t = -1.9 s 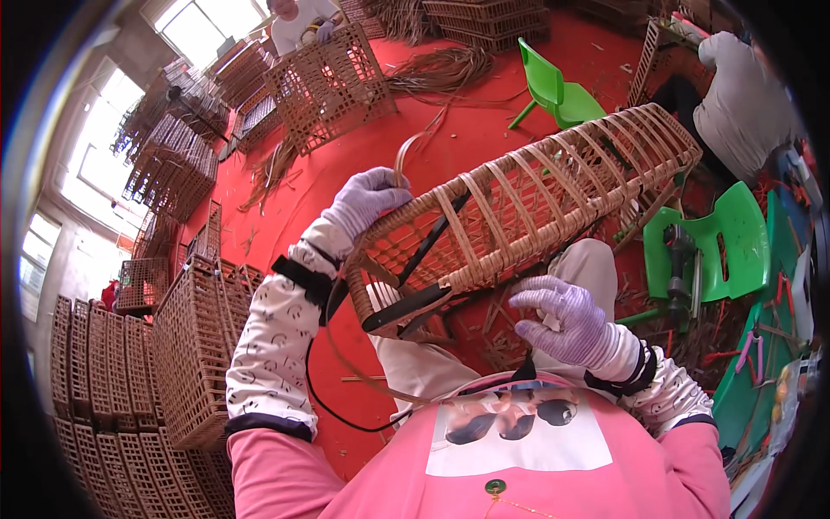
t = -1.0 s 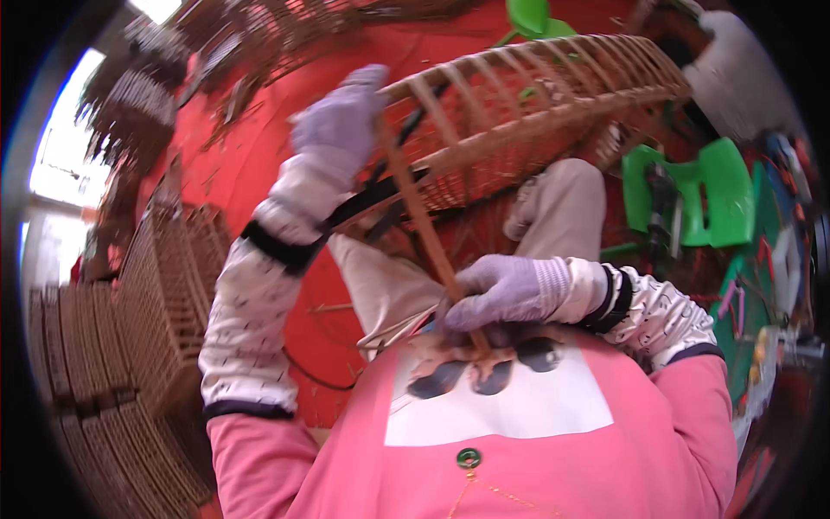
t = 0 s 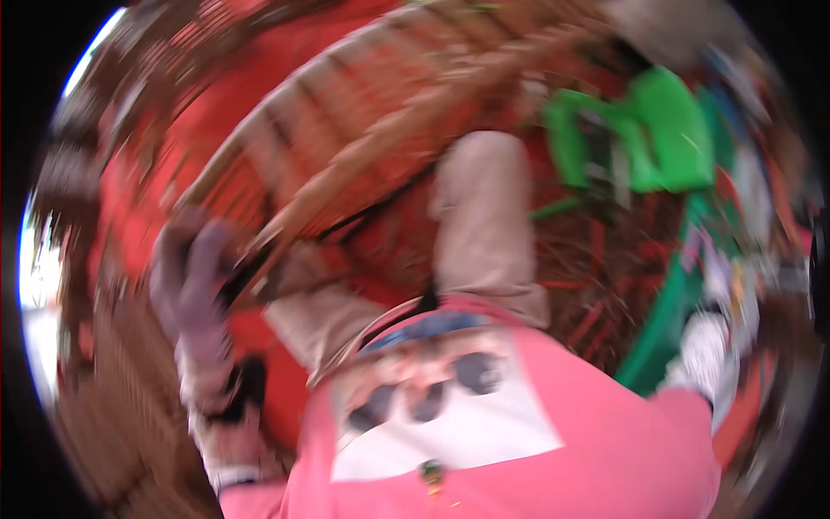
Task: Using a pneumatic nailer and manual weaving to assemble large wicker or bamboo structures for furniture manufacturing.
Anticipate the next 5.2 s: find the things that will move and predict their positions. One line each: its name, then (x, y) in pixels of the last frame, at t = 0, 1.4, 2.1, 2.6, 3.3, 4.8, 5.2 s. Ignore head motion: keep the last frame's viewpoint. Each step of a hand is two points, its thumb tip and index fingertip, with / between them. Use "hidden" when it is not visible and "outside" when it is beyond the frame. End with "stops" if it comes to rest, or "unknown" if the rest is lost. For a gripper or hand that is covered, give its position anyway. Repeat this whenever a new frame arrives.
large woven wicker frame: (370, 136) (297, 171) (279, 182) (265, 185) (259, 180) (323, 174) (354, 149)
small knife with red cord: hidden hidden (369, 215) (326, 214) (312, 211) (586, 95) (712, 280)
flat tan wicker strip: hidden (200, 209) (204, 206) (209, 203) (227, 188) (215, 188) (121, 193)
left hand: (218, 235)/(211, 215) (266, 247)/(244, 238) (249, 238)/(239, 222) (250, 239)/(240, 223) (264, 235)/(256, 216) (282, 241)/(273, 224) (226, 264)/(221, 247)
right hand: (709, 244)/(707, 249) (727, 265)/(730, 271) (444, 217)/(332, 222) (375, 190)/(293, 219) (336, 207)/(286, 217) (604, 92)/(547, 37) (745, 258)/(747, 247)

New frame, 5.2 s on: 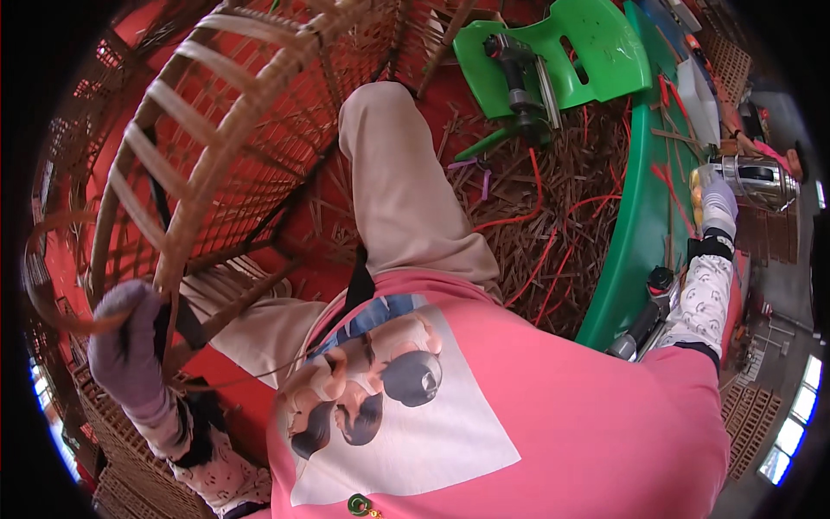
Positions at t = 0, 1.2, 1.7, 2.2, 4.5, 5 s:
large woven wicker frame: (240, 136) (205, 99) (169, 144) (167, 150) (182, 140) (184, 156)
gray pneumatic nail gun: (521, 80) (524, 65) (540, 26) (295, 263) (227, 364) (282, 299)
flat tan wicker strip: (39, 279) hidden (65, 268) (66, 244) (81, 238) (66, 246)
left hand: (146, 304)/(135, 290) (175, 302)/(154, 292) (145, 257)/(139, 245) (137, 245)/(133, 222) (151, 244)/(145, 224) (169, 267)/(153, 234)
right hand: (708, 173)/(708, 162) (522, 98)/(527, 93) (556, 79)/(557, 73) (387, 280)/(373, 250) (347, 339)/(326, 312) (396, 290)/(402, 261)

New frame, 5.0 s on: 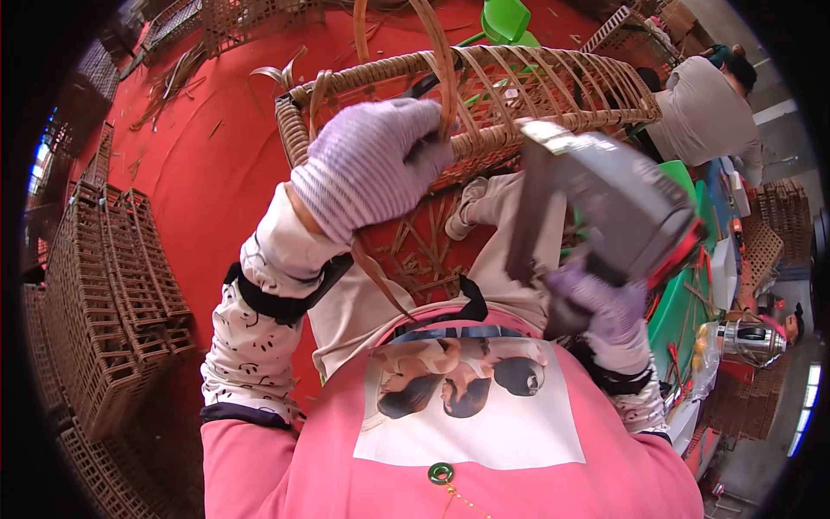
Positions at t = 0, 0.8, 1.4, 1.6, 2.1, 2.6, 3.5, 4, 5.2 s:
large woven wicker frame: (486, 110) (466, 110) (393, 125) (396, 122) (495, 90) (487, 106) (496, 107) (483, 113) (492, 121)
pink-handled shears: (542, 278) (542, 278) (542, 278) (543, 277) (607, 200) (690, 299) (719, 310) stops
flat tan wicker strip: (438, 45) outside hidden hidden hidden (428, 23) stops
flat tan wicker strip: (379, 279) hidden hidden hidden hidden (271, 153) (428, 155) (455, 164) (425, 224)
left hand: (433, 154)/(438, 124) (307, 131)/(304, 118) (184, 102)/(182, 119) (184, 95)/(183, 103) (314, 118)/(315, 108) (274, 99)/(263, 98) (360, 52)/(370, 56) (356, 99)/(363, 88) (429, 336)/(448, 300)
right hand: (561, 279)/(572, 263) (601, 222)/(618, 213) (526, 297)/(531, 298) (523, 294)/(525, 300) (594, 239)/(592, 241) (688, 281)/(692, 281) (479, 314)/(470, 317) (452, 273)/(467, 263) (421, 247)/(427, 268)

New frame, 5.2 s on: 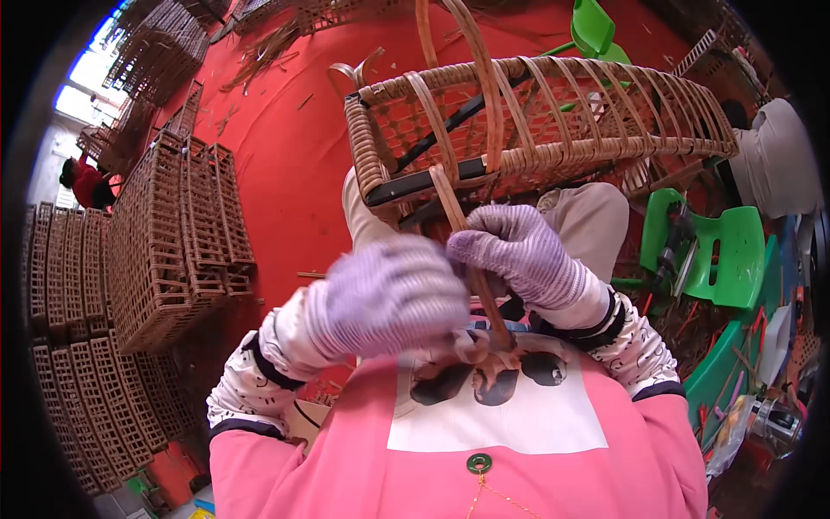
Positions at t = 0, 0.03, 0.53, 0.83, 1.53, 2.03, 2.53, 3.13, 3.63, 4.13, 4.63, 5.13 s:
large woven wicker frame: (538, 130) (538, 130) (531, 121) (537, 120) (533, 117) (521, 123) (518, 117) (518, 121) stops
flat tan wicker strip: (477, 45) (477, 45) (477, 45) (443, 64) (403, 91) (362, 130) (384, 96) (372, 87) (358, 134) (352, 151) (383, 66) (365, 120)
flat tan wicker strip: (456, 221) (455, 220) (446, 231) (448, 240) (474, 272) (471, 273) (392, 232) (436, 184) (430, 196) (425, 187) (444, 186) (430, 188)
left hand: (440, 325)/(463, 296) (436, 311)/(457, 277) (428, 206)/(443, 186) (437, 210)/(446, 185) (453, 247)/(463, 222) (448, 265)/(453, 249) (397, 149)/(415, 141) (423, 158)/(421, 164) (420, 243)/(409, 243) (380, 218)/(369, 215) (421, 149)/(423, 139) (417, 211)/(415, 191)
right hand: (450, 241)/(456, 262) (451, 241)/(458, 261) (476, 224)/(484, 193) (457, 201)/(470, 130) (461, 188)/(452, 142) (450, 203)/(452, 162) (444, 200)/(443, 161) (442, 208)/(447, 153) (447, 201)/(440, 160) (443, 205)/(442, 161) (446, 205)/(450, 166) (426, 217)/(451, 176)

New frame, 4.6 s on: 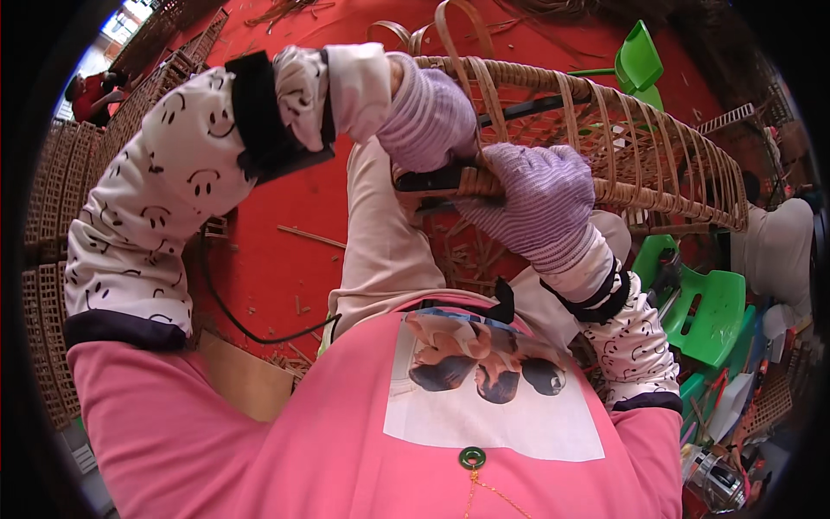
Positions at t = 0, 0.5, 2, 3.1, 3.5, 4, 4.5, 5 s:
large woven wicker frame: (564, 136) (559, 137) (562, 145) (517, 128) (546, 162) (558, 137) (573, 139) (567, 136)
gray pneumatic nail gun: (667, 279) (667, 279) (667, 279) (667, 279) (703, 259) (754, 284) (677, 255) (615, 197)
flat tan wicker strip: (447, 39) (414, 89) (424, 72) (558, 16) stops
flat tan wicker strip: (467, 179) (465, 181) (468, 184) (439, 201) (430, 207) (467, 171) (493, 192) (490, 192)
left hand: (453, 135)/(457, 125) (445, 202)/(451, 181) (448, 207)/(456, 168) (352, 163)/(346, 144) (423, 224)/(427, 186) (446, 190)/(444, 150) (466, 211)/(461, 174) (469, 211)/(465, 172)
right hand: (469, 201)/(486, 162) (449, 209)/(486, 174) (480, 201)/(482, 161) (632, 266)/(641, 268) (643, 270)/(649, 265) (705, 313)/(705, 304) (667, 347)/(680, 277) (634, 308)/(629, 219)

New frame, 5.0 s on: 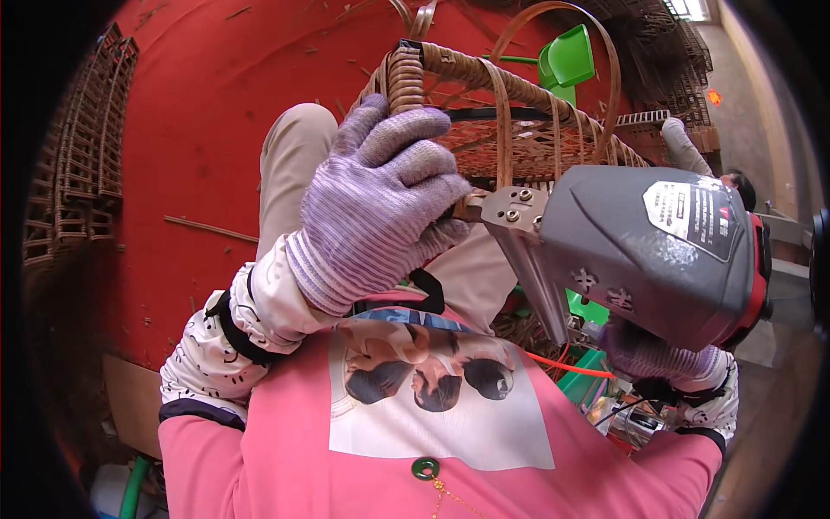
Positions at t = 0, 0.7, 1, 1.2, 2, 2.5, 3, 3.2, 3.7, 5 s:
large woven wicker frame: (499, 130) (486, 116) (534, 157) (520, 152) (505, 135) (520, 141) (496, 131) stops
gray pneumatic nail gun: (629, 253) (659, 266) hidden (690, 347) (578, 256) (562, 276) stops
pink-handled shears: hidden hidden hidden hidden (590, 400) (590, 400) (664, 328) (627, 285) (655, 266) (504, 181)
flat tan wicker strip: (471, 205) (473, 215) (474, 218) (481, 216) hidden hidden hidden (487, 187) stops
left hand: (451, 226)/(459, 186) (447, 219)/(451, 188) (445, 249)/(458, 197) (449, 250)/(436, 198) (453, 168)/(448, 144) (513, 166)/(515, 136) (550, 313)/(568, 229) (554, 315)/(578, 243) (502, 303)/(501, 250) (430, 170)/(454, 125)
right hand: (616, 329)/(608, 250) (637, 352)/(611, 237) (593, 368)/(600, 265) (602, 354)/(609, 305) (565, 247)/(577, 255) (576, 407)/(568, 417) (648, 356)/(654, 336) (609, 347)/(615, 327) (612, 309)/(596, 227) (520, 201)/(530, 166)

